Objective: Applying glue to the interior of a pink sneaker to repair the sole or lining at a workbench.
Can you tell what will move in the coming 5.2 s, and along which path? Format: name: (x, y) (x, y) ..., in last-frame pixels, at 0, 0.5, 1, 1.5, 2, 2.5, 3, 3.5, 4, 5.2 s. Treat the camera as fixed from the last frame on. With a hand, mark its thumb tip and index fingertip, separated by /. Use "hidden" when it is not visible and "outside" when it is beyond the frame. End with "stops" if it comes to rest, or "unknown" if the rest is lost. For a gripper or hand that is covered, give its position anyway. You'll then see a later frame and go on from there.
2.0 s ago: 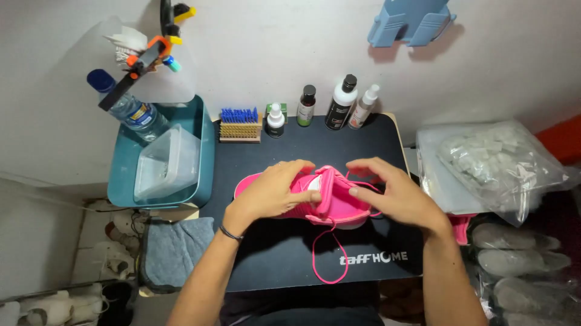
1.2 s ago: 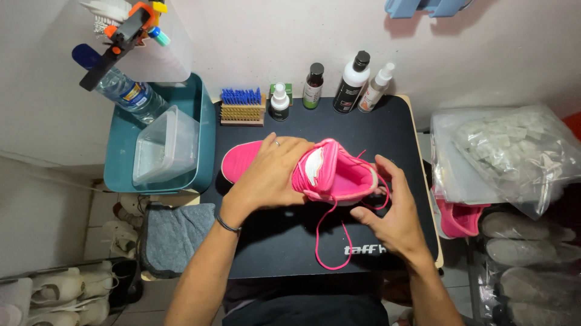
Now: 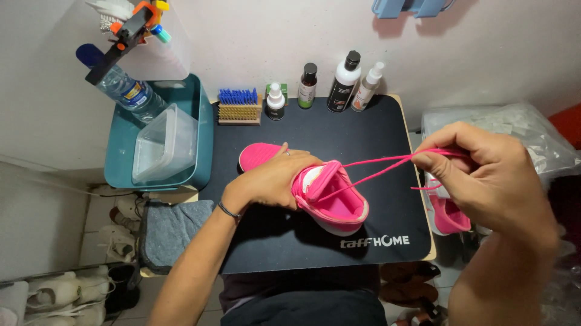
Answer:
left hand: (306, 211)/(327, 172) (350, 170)/(365, 165) (361, 188)/(360, 189) (359, 180)/(354, 188) (358, 169)/(360, 173) (349, 195)/(347, 194) (341, 204)/(328, 207) (322, 204)/(344, 198) (338, 207)/(338, 197) (316, 184)/(316, 171)
right hand: (419, 157)/(423, 163) (402, 116)/(400, 130) (409, 116)/(399, 130) (404, 142)/(386, 138) (385, 172)/(373, 178) (361, 159)/(359, 157) (350, 185)/(344, 186) (350, 219)/(349, 216) (342, 209)/(338, 198) (335, 195)/(326, 197)

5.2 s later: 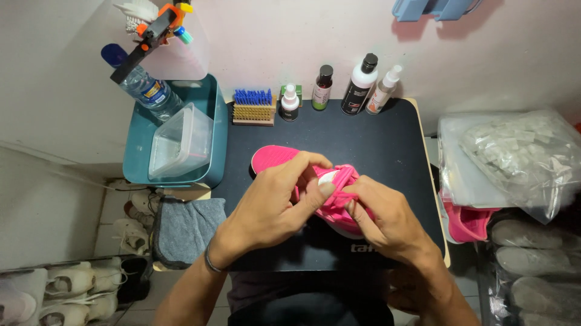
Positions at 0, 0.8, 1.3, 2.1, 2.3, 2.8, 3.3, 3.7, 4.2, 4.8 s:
pink sneaker: (316, 188) (313, 186) (310, 189) (305, 190) (299, 194) (303, 197) (310, 199) (313, 189) (326, 177) (327, 171)
left hand: (329, 187)/(328, 173) (330, 206)/(319, 172) (328, 211)/(296, 179) (270, 146)/(265, 141) (284, 139)/(278, 134) (307, 141)/(297, 133) (292, 134)/(298, 141) (298, 133)/(307, 135) (318, 130)/(328, 145) (320, 137)/(324, 149)
right hand: (348, 198)/(338, 199) (347, 219)/(338, 203) (342, 180)/(353, 168) (327, 198)/(337, 187) (321, 207)/(331, 195) (326, 211)/(333, 203) (330, 124)/(326, 132) (314, 131)/(316, 148) (332, 123)/(323, 135) (328, 122)/(321, 131)

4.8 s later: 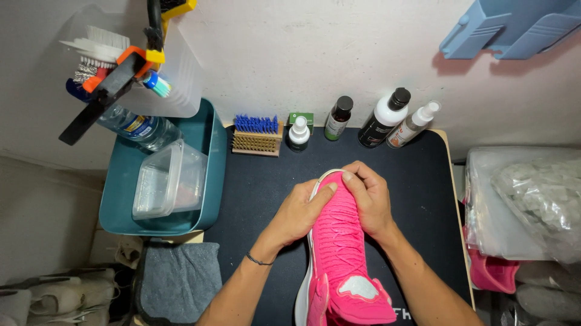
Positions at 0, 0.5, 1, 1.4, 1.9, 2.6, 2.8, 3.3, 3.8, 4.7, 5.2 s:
pink sneaker: (342, 255) (328, 264) (324, 272) (319, 285) (311, 259) (314, 310) stops
orange and white glue box: hidden hidden hidden hidden hidden hidden hidden hidden hidden (337, 159) (346, 180)
left hand: (333, 189)/(337, 202) (311, 190)/(311, 188) (307, 194)/(308, 192) (307, 204)/(305, 204) (304, 198)/(294, 212) (273, 243)/(300, 230) unknown
right hand: (344, 171)/(335, 179) (332, 179)/(323, 193) (332, 189)/(325, 186) (322, 202)/(320, 204) (313, 205)/(324, 220) (310, 267)/(337, 300) unknown

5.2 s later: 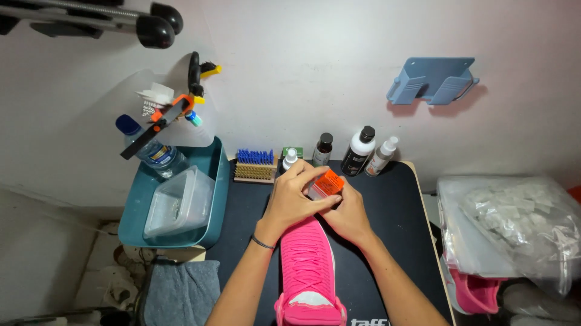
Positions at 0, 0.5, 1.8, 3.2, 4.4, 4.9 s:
orange and white glue box: (326, 186) (320, 183) (318, 198) (305, 194) (299, 187) (301, 182)
left hand: (338, 197)/(329, 168) (327, 193)/(325, 166) (320, 210)/(330, 186) (316, 204)/(319, 175) (309, 199)/(312, 172) (312, 193)/(307, 167)
right hand: (316, 201)/(323, 185) (348, 179)/(336, 172) (329, 207)/(333, 190) (329, 196)/(321, 187) (370, 171)/(367, 169) (356, 173)/(354, 175)

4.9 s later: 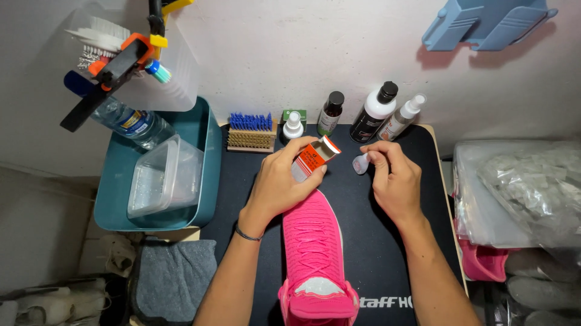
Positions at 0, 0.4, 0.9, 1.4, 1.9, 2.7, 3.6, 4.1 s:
orange and white glue box: (311, 159) (317, 155) (332, 163) (341, 164) (358, 152) (364, 150) (376, 150) (362, 157)
thin clear glue nozzle: hidden hidden hidden hidden hidden hidden (318, 161) (316, 173)
left hand: (324, 172)/(318, 142) (329, 166)/(317, 137) (329, 158)/(327, 150) (306, 144)/(329, 155) (316, 150)/(331, 153) (329, 166)/(330, 157) (302, 155)/(298, 163) (303, 167)/(301, 173)
right hand: (373, 148)/(370, 150) (365, 152)/(369, 144) (345, 177)/(364, 167) (361, 167)/(370, 147) (390, 153)/(398, 134) (397, 150)/(403, 131) (404, 146)/(414, 130) (387, 154)/(397, 133)

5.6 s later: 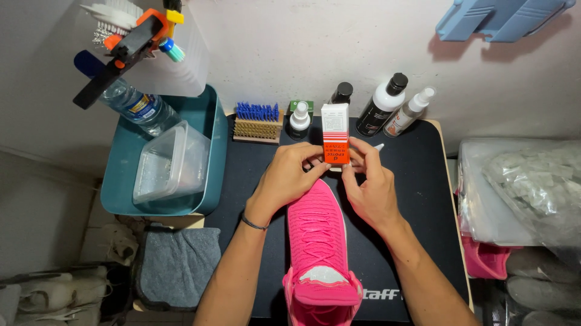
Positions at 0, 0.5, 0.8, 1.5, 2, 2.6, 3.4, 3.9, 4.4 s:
orange and white glue box: (336, 136) (338, 137) (348, 153) (343, 158) (362, 147) (341, 173) (363, 155) (404, 136) (405, 158)
left hand: (329, 164)/(334, 153) (320, 159)/(325, 147) (315, 158)/(326, 144) (302, 152)/(314, 148) (335, 171)/(339, 150) (333, 184)/(335, 169) (311, 144)/(327, 131) (357, 166)/(367, 165) (365, 179)/(366, 171)
right hand: (346, 166)/(351, 136) (342, 164)/(342, 147) (340, 163)/(350, 152) (335, 171)/(344, 160) (357, 158)/(375, 143) (357, 160)/(337, 141) (390, 164)/(402, 146) (412, 143)/(426, 131) (407, 172)/(415, 161)

